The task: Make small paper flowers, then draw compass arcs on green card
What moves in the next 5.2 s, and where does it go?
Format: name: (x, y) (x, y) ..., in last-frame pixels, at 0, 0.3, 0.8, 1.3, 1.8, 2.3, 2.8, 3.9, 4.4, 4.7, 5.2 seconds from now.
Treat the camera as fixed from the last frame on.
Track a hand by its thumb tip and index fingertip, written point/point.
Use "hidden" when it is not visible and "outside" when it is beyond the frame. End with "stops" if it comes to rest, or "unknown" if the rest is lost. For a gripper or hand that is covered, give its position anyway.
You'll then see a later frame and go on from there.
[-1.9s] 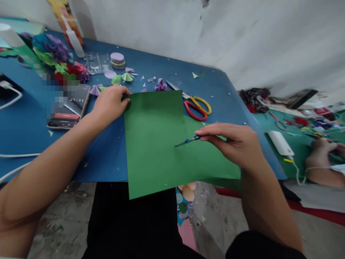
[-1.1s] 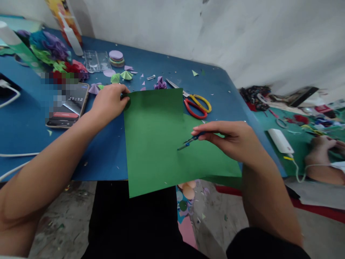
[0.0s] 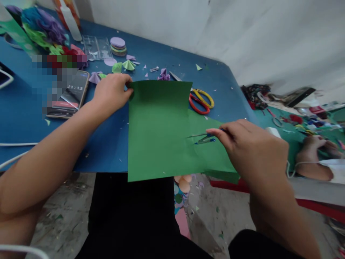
green card sheet: (169, 135) (173, 127) (175, 128) (177, 131) (173, 134) (172, 133) (173, 134) stops
blue and silver drawing compass: (203, 138) (202, 140) (202, 136) (196, 130) (195, 134) (201, 143) (206, 136) (201, 129) (191, 128) (204, 106) (201, 106)
left hand: (133, 88)/(131, 86) (133, 90)/(132, 89) (150, 110)/(148, 101) (140, 116)/(141, 115) (136, 127)/(135, 125) (136, 128)/(131, 125) (136, 129)/(131, 124) (136, 128)/(131, 125) (136, 128)/(131, 124) (142, 124)/(137, 119) (149, 127)/(148, 115)
right hand: (211, 129)/(219, 133) (207, 130)/(218, 140) (202, 129)/(214, 135) (204, 130)/(204, 128) (207, 127)/(203, 129) (223, 140)/(215, 144) (225, 126)/(211, 129) (215, 120)/(201, 125) (215, 125)/(194, 132) (215, 99)/(210, 90) (210, 98)/(203, 89)

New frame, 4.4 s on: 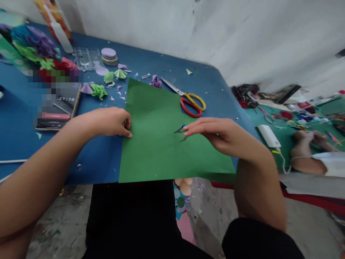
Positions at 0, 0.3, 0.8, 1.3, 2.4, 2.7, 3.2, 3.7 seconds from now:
blue and silver drawing compass: (182, 132) (193, 111) (191, 110) (190, 113) (191, 113) (191, 114) stops
left hand: (130, 135)/(125, 131) (135, 131)/(130, 126) (143, 133)/(142, 121) (142, 134)/(141, 122) (143, 134)/(141, 122) stops
right hand: (204, 128)/(185, 137) (203, 104)/(197, 96) (199, 102)/(191, 94) (197, 104)/(186, 98) (198, 106)/(191, 99) (197, 107)/(193, 100) (197, 110)/(193, 103) (196, 109)/(192, 104)

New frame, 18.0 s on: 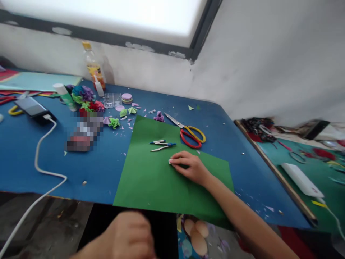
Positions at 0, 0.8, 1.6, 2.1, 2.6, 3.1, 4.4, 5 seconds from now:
small white eraser: (170, 161) (169, 169) (171, 161) (171, 160) (175, 160) (180, 162) (182, 161) (183, 163)
right hand: (173, 163)/(168, 162) (172, 169)/(167, 169) (173, 164)/(169, 165) (174, 161)/(172, 163) (176, 162)/(173, 163) (180, 164)/(178, 166) (186, 164)/(182, 164) (186, 165)/(183, 167)

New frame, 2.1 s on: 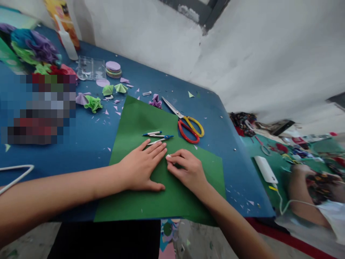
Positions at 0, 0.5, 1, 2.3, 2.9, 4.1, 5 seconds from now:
small white eraser: (168, 157) (173, 157) (178, 160) (181, 159) (181, 160) (168, 164) (167, 178)
right hand: (172, 159)/(169, 160) (174, 159)/(170, 160) (177, 161)/(175, 163) (185, 162)/(180, 162) (184, 164)/(180, 165) (168, 175)/(164, 175) (168, 183)/(163, 181)

